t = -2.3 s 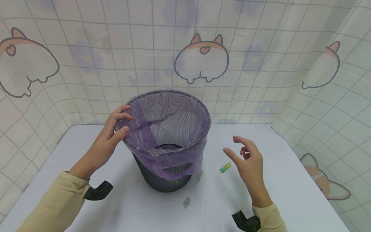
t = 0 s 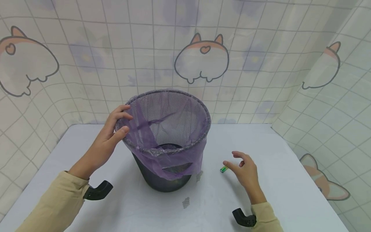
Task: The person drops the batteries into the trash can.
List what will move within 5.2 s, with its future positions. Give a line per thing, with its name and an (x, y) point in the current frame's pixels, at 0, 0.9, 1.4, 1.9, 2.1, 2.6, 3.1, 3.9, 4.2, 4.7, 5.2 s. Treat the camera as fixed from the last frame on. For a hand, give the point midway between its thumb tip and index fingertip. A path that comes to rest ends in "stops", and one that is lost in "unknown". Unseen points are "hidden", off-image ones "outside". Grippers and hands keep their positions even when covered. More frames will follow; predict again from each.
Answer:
green and yellow battery: (224, 169) (226, 167) (226, 167) (225, 166) (224, 164) (222, 156) (221, 152) (221, 147) (221, 144) (220, 140) (218, 136)
right hand: (226, 156) (224, 163) (223, 165) (222, 163) (222, 161) (220, 154) (220, 150) (219, 146) (219, 143) (218, 140) (217, 137)

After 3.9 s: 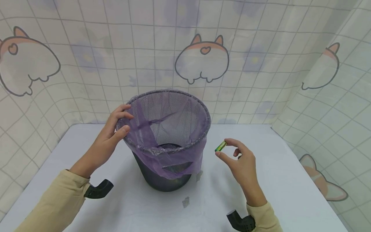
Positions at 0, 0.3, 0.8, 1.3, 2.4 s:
green and yellow battery: (220, 146) (220, 144) (220, 140) (217, 136) (211, 128)
right hand: (219, 145) (219, 143) (218, 140) (217, 137) (210, 130)

